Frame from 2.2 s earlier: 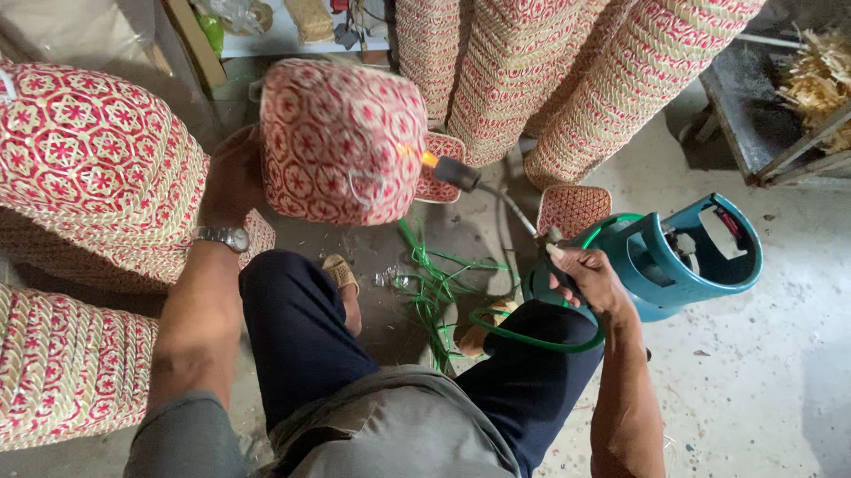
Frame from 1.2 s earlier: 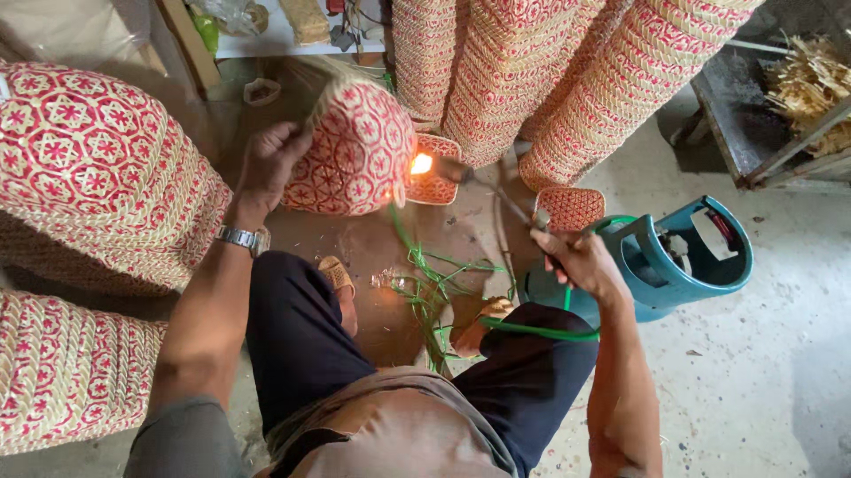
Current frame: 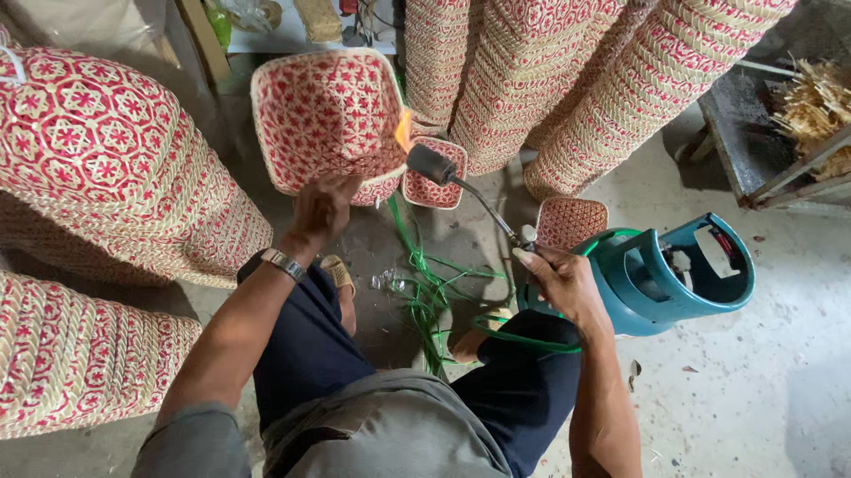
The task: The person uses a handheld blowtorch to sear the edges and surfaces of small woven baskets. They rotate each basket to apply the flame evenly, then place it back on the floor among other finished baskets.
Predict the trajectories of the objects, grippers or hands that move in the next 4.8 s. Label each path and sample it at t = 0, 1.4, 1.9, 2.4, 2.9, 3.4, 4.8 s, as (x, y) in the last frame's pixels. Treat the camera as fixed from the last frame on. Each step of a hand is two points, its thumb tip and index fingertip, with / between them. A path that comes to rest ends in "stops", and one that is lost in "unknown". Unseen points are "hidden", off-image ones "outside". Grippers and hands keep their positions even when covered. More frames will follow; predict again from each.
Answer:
handheld gas blowtorch: (481, 203) (502, 176) (426, 236) (404, 241) (414, 260) (409, 236) (519, 196)
red-patterned woven basket: (328, 123) (427, 276) (399, 209) (361, 180) (320, 152) (368, 187) (414, 224)
left hand: (351, 181)/(355, 176) (379, 254)/(372, 244) (354, 242)/(358, 242) (335, 231)/(327, 215) (313, 218)/(301, 210) (346, 241)/(334, 223) (367, 252)/(376, 253)
right hand: (524, 254)/(531, 277) (487, 239)/(499, 252) (452, 276)/(460, 274) (435, 277)/(445, 276) (449, 296)/(456, 293) (437, 271)/(445, 271) (491, 257)/(498, 272)

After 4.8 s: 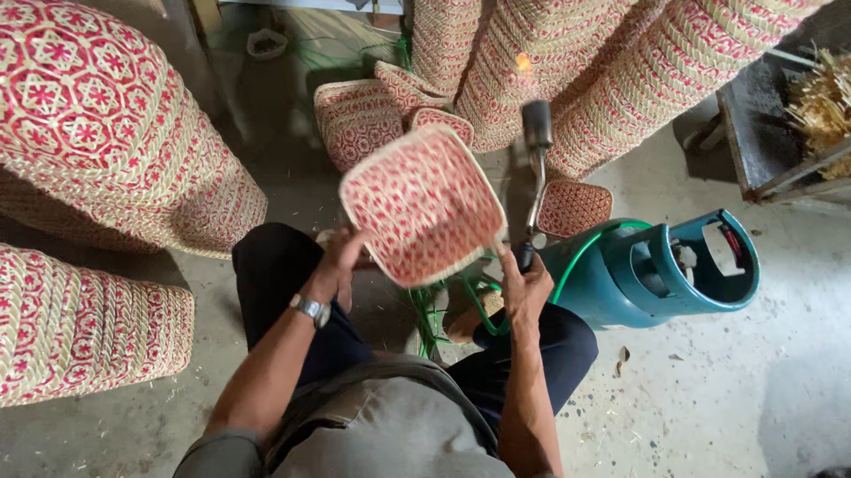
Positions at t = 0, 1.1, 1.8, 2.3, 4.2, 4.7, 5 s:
handheld gas blowtorch: (539, 186) (553, 204) (508, 213) (505, 214) (481, 199) (474, 193) (473, 196)
red-patterned woven basket: (423, 206) (388, 148) (25, 60) (24, 60) hidden hidden hidden
left hand: (373, 231)/(381, 233) (339, 200)/(345, 194) (22, 118)/(34, 112) (16, 80)/outside unknown
right hand: (504, 248)/(509, 263) (520, 266)/(517, 292) (493, 279)/(493, 299) (493, 282)/(493, 293) (472, 259)/(475, 276) stops

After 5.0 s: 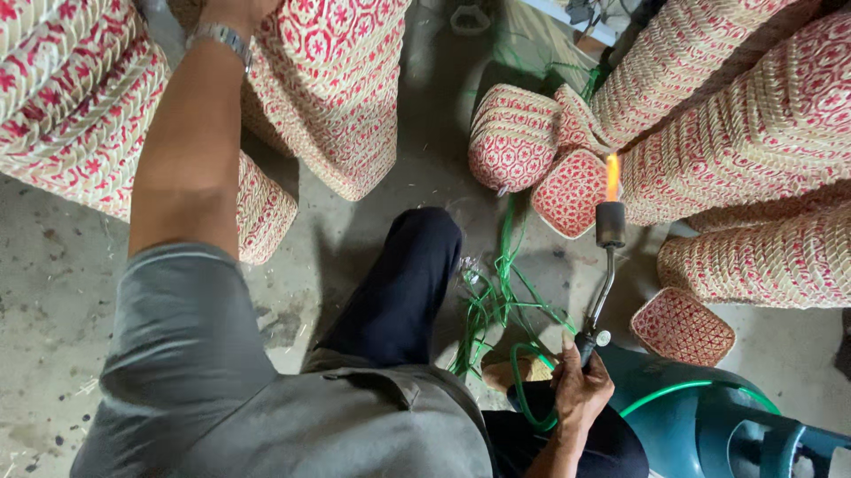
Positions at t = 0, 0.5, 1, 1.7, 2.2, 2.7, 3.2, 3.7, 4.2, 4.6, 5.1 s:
handheld gas blowtorch: (606, 281) (658, 274) (686, 261) (673, 269) (654, 262) (649, 258) (657, 257) (668, 253) (640, 306) (584, 323) (607, 322)
red-patterned woven basket: (573, 194) (573, 194) (573, 194) (573, 194) (567, 178) (560, 185) (524, 266) (482, 266) (529, 162) (535, 132) (537, 151)
right hand: (568, 337)/(562, 357) (610, 333)/(599, 350) (643, 310)/(630, 323) (641, 321)/(633, 325) (630, 319)/(623, 330) (625, 314)/(618, 327) (627, 311)/(621, 316) (634, 310)/(628, 313) (606, 368)/(605, 371) (569, 392)/(580, 394) (589, 389)/(598, 383)

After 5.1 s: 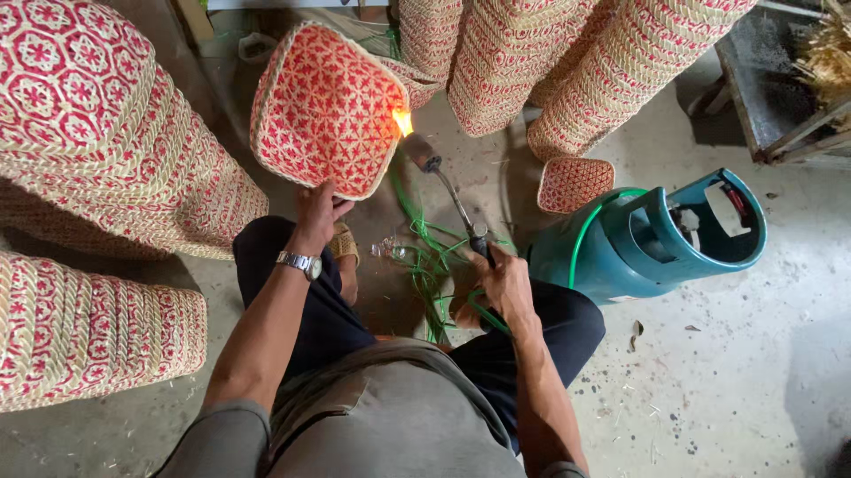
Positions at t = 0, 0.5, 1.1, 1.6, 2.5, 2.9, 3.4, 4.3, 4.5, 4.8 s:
handheld gas blowtorch: (453, 199) (465, 187) (466, 183) (457, 198) (466, 197) (481, 205) (481, 198) (475, 188) (478, 185) (454, 187)
red-patterned woven basket: (330, 112) (342, 129) (365, 152) (380, 163) (369, 152) (341, 148) (327, 140) (346, 159) (353, 157) (385, 167)
left hand: (333, 179)/(327, 167) (335, 190)/(334, 182) (342, 195)/(343, 196) (354, 201)/(357, 203) (347, 198)/(348, 195) (306, 175)/(306, 178) (288, 160)/(290, 160) (290, 153)/(284, 163) (299, 153)/(292, 159) (328, 171)/(322, 179)
right hand: (471, 254)/(479, 246) (478, 245)/(488, 247) (479, 241)/(490, 244) (471, 244)/(480, 242) (475, 255)/(485, 259) (509, 258)/(510, 273) (516, 260)/(512, 274) (508, 240)/(511, 258) (504, 241)/(506, 252) (481, 242)/(487, 251)

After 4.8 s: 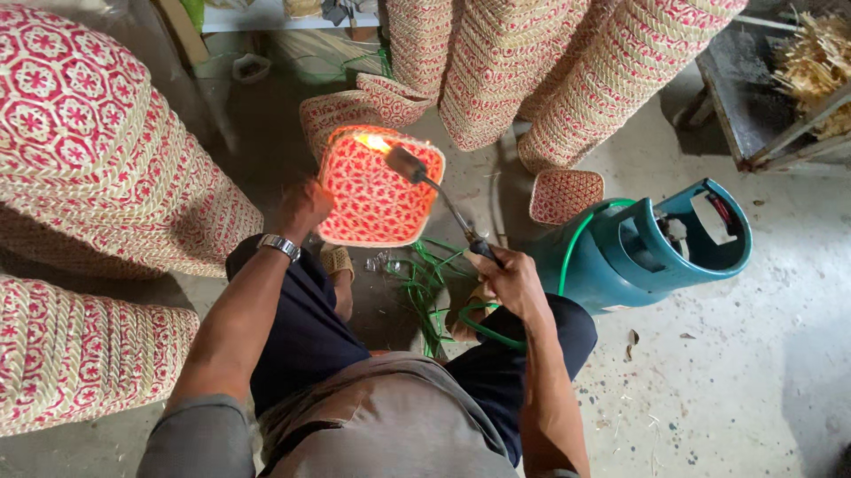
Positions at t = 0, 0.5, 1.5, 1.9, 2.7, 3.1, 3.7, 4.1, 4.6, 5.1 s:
handheld gas blowtorch: (445, 203) (421, 219) (501, 167) (481, 177) (413, 226) (410, 229) (414, 222) (417, 221) (427, 212) (440, 226)
red-patterned woven basket: (379, 186) (396, 199) (435, 240) (404, 211) (372, 171) (362, 169) (343, 158) (334, 156) (332, 154) (330, 148)
left hand: (322, 191)/(317, 199) (363, 235)/(370, 242) (340, 234)/(338, 224) (344, 235)/(358, 230) (342, 235)/(334, 211) (336, 233)/(326, 214) (321, 224)/(300, 208) (318, 222)/(296, 205) (315, 223)/(301, 202) (309, 211)/(297, 192)
right hand: (474, 257)/(480, 265) (441, 272)/(451, 270) (498, 238)/(509, 243) (490, 253)/(494, 254) (433, 272)/(446, 272) (436, 274)/(444, 272) (436, 272)/(448, 271) (442, 273)/(454, 268) (448, 273)/(456, 267) (461, 277)/(473, 278)

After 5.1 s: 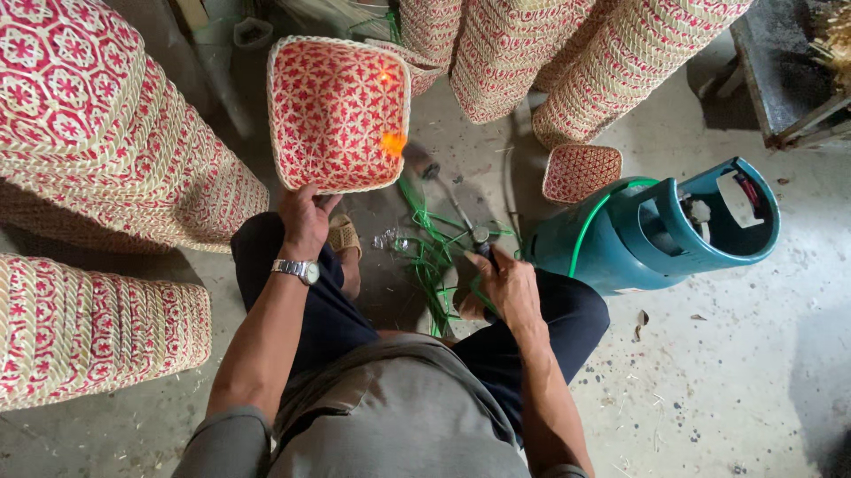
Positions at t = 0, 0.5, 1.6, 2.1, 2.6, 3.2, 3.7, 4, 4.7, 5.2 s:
handheld gas blowtorch: (453, 202) (471, 177) (447, 176) (471, 185) (480, 195) (461, 187) (496, 195) (490, 191) (471, 196) (455, 195)
red-patterned woven basket: (339, 116) (362, 126) (407, 148) (401, 139) (362, 129) (382, 163) (365, 137) (363, 121) (365, 158) (373, 142)
left hand: (317, 182)/(304, 162) (324, 186)/(313, 161) (350, 172)/(354, 166) (345, 161)/(349, 158) (298, 121)/(301, 125) (323, 132)/(315, 148) (320, 108)/(310, 110) (317, 89)/(308, 82) (359, 114)/(354, 91) (347, 148)/(354, 132)
right hand: (474, 256)/(486, 258) (488, 235)/(497, 235) (464, 224)/(476, 225) (484, 245)/(492, 243) (501, 247)/(506, 270) (479, 234)/(487, 241) (514, 249)/(516, 274) (517, 250)/(515, 271) (505, 252)/(506, 272) (498, 247)/(497, 258)

